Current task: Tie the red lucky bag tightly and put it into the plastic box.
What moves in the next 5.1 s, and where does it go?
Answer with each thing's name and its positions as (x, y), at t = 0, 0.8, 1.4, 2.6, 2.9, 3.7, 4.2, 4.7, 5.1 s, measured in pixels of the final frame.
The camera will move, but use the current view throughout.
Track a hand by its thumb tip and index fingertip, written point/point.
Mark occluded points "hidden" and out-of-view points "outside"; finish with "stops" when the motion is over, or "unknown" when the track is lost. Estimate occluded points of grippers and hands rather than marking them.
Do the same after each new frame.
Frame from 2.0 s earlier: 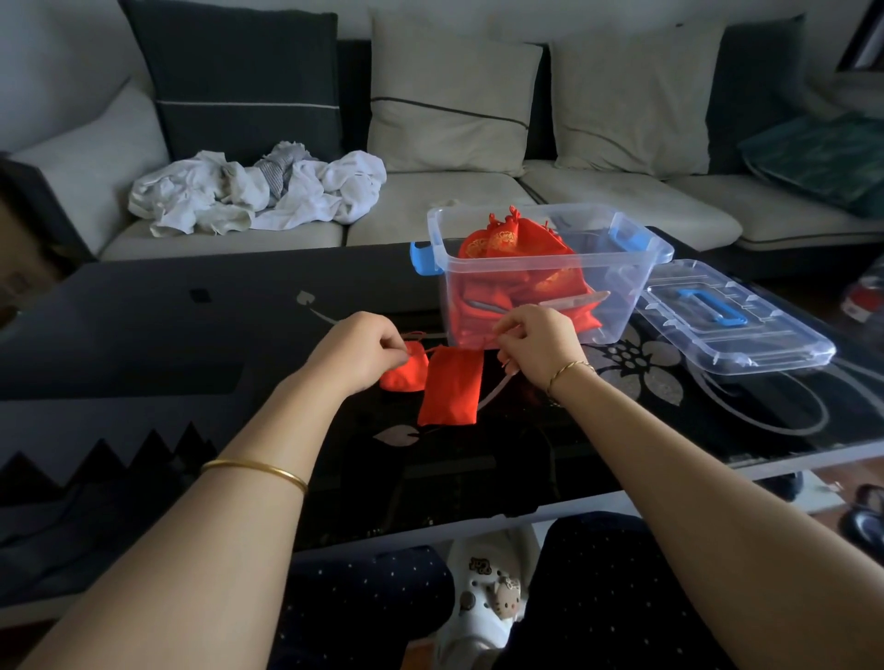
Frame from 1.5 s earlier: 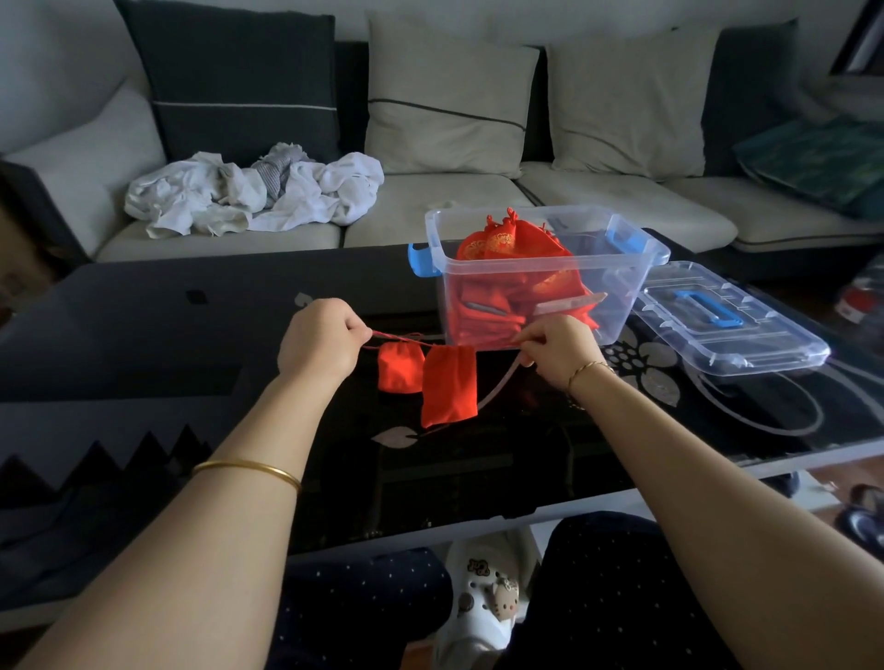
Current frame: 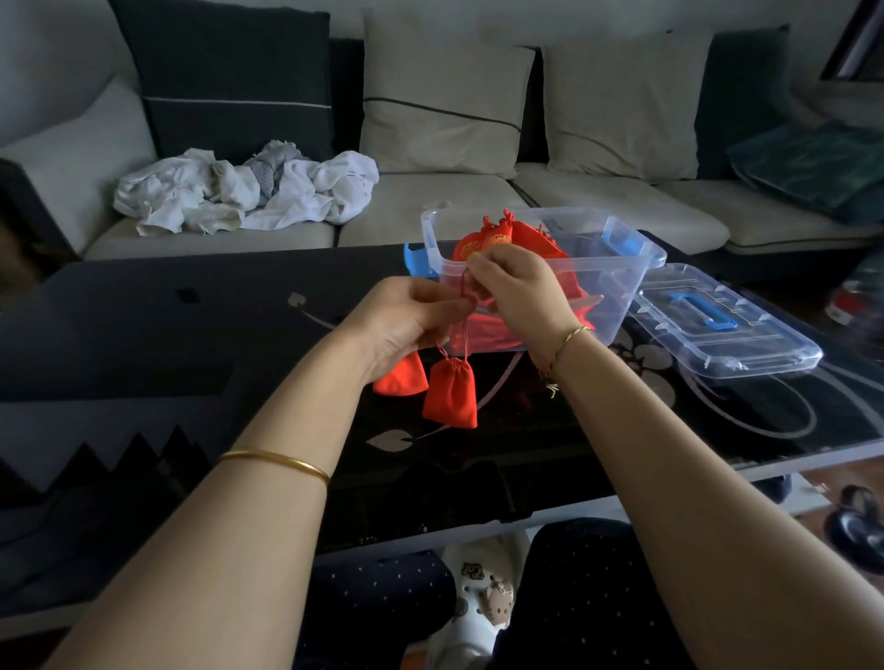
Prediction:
small red drawstring pouch: (450, 394) (446, 383) (463, 399) (461, 368) (472, 373) (482, 394) (478, 387) (458, 390) (471, 373)
left hand: (473, 311)/(475, 310) (451, 294)/(457, 293) (460, 317)/(481, 308) (419, 310)/(430, 329) (404, 311)/(407, 305) (487, 341)/(479, 352) (467, 321)/(466, 334) (451, 323)/(453, 331) (418, 307)/(414, 290)
right hand: (473, 257)/(467, 289) (469, 297)/(472, 320) (462, 323)/(442, 323) (539, 295)/(532, 312) (545, 321)/(538, 335) (500, 261)/(477, 301) (474, 340)/(470, 333) (457, 337)/(455, 328) (472, 329)/(474, 340)

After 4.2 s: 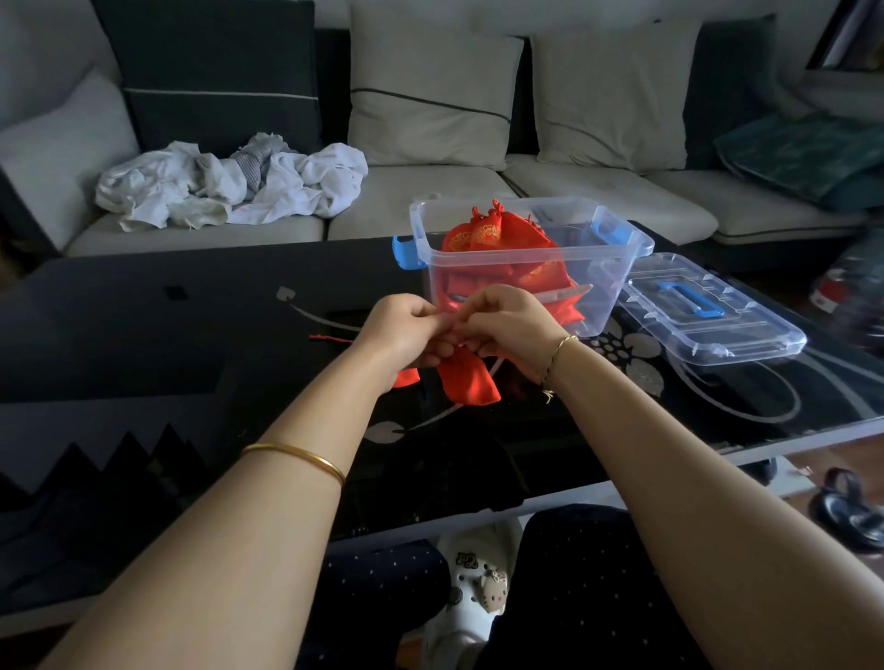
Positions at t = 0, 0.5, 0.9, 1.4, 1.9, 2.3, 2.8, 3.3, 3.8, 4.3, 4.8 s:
small red drawstring pouch: (468, 377) (448, 380) (461, 363) (457, 361) (468, 356) (464, 333) (470, 191) (458, 239) stops
small red drawstring pouch: (407, 376) (407, 376) (407, 376) (407, 376) (407, 376) (407, 376) (407, 376) (405, 374) (412, 390) (428, 373) (403, 364)
left hand: (457, 311)/(456, 324) (441, 313)/(443, 322) (407, 298)/(403, 281) (465, 312)/(460, 308) (447, 307)/(443, 319) (437, 289)/(444, 295) (400, 308)/(406, 323) (395, 368)/(399, 372) (399, 372)/(389, 370) (417, 335)/(418, 338) (367, 318)/(375, 323)
right hand: (464, 330)/(459, 324) (447, 327)/(445, 319) (462, 319)/(463, 330) (463, 316)/(465, 325) (492, 318)/(493, 327) (471, 335)/(478, 321) (480, 182)/(473, 182) (453, 311)/(451, 320) (436, 404)/(438, 394) (464, 353)/(437, 331) (492, 336)/(487, 345)

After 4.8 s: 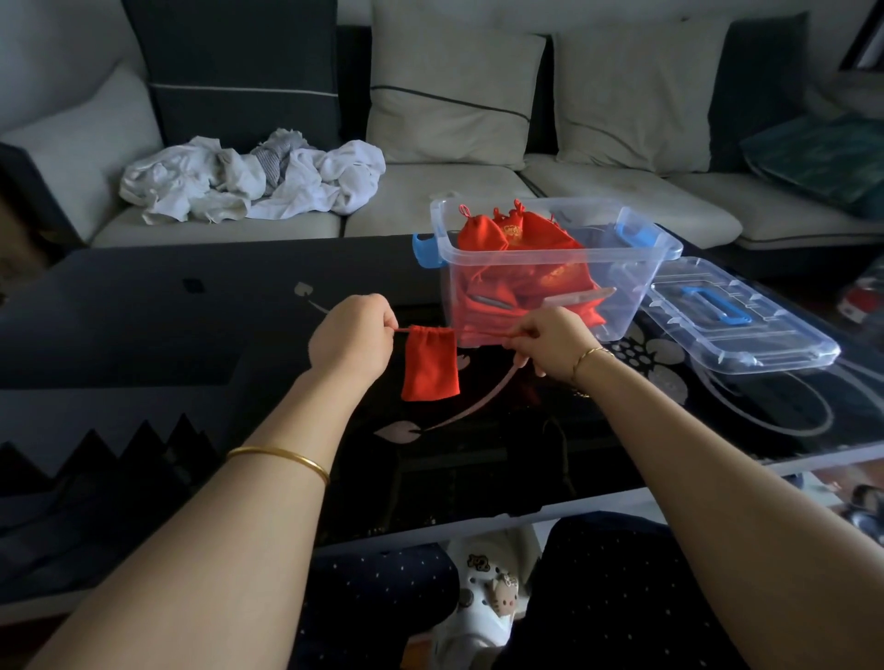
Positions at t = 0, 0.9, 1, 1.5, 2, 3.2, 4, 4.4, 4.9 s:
small red drawstring pouch: (431, 365) (446, 358) (448, 355) (465, 342) (442, 377) (457, 376) (464, 381) (465, 361) (467, 365)
left hand: (387, 316)/(393, 321) (355, 310)/(344, 332) (359, 303)/(359, 332) (356, 285)/(369, 295) (460, 273)/(476, 283) (469, 312)/(487, 295) (438, 287)/(456, 300) (415, 281)/(417, 305) (452, 289)/(459, 312)
right hand: (512, 337)/(506, 346) (539, 309)/(545, 335) (542, 308)/(549, 330) (569, 321)/(564, 323) (492, 239)/(480, 277) (480, 311)/(458, 305) (496, 282)/(493, 310) (515, 293)/(506, 309) (521, 288)/(507, 304)

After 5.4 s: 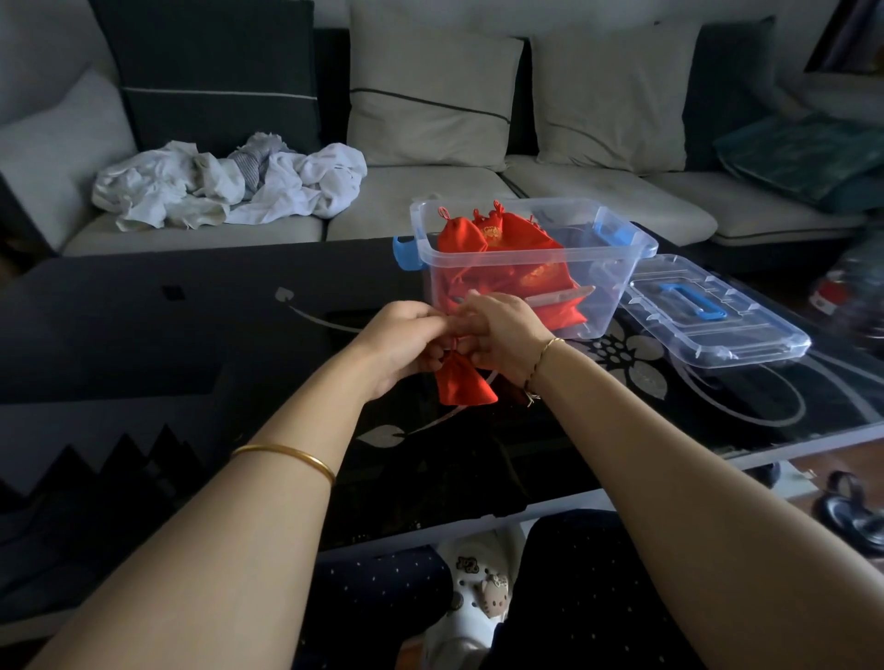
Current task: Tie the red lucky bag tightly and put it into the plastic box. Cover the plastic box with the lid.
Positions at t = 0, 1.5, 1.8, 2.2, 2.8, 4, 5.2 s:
small red drawstring pouch: (464, 380) (446, 364) (452, 348) (463, 331) (495, 228) hidden hidden
clear plastic lid with blue handle: (703, 308) (703, 308) (703, 308) (703, 308) (703, 308) (699, 213) (508, 231)
left hand: (459, 323)/(461, 331) (448, 319)/(445, 313) (428, 301)/(421, 309) (444, 275)/(437, 297) (449, 183)/(464, 185) (447, 195)/(450, 184) (430, 237)/(405, 240)
right hand: (463, 294)/(453, 316) (450, 319)/(457, 328) (477, 316)/(479, 319) (453, 315)/(471, 300) (507, 192)/(520, 206) (698, 243)/(699, 241) (629, 228)/(645, 228)

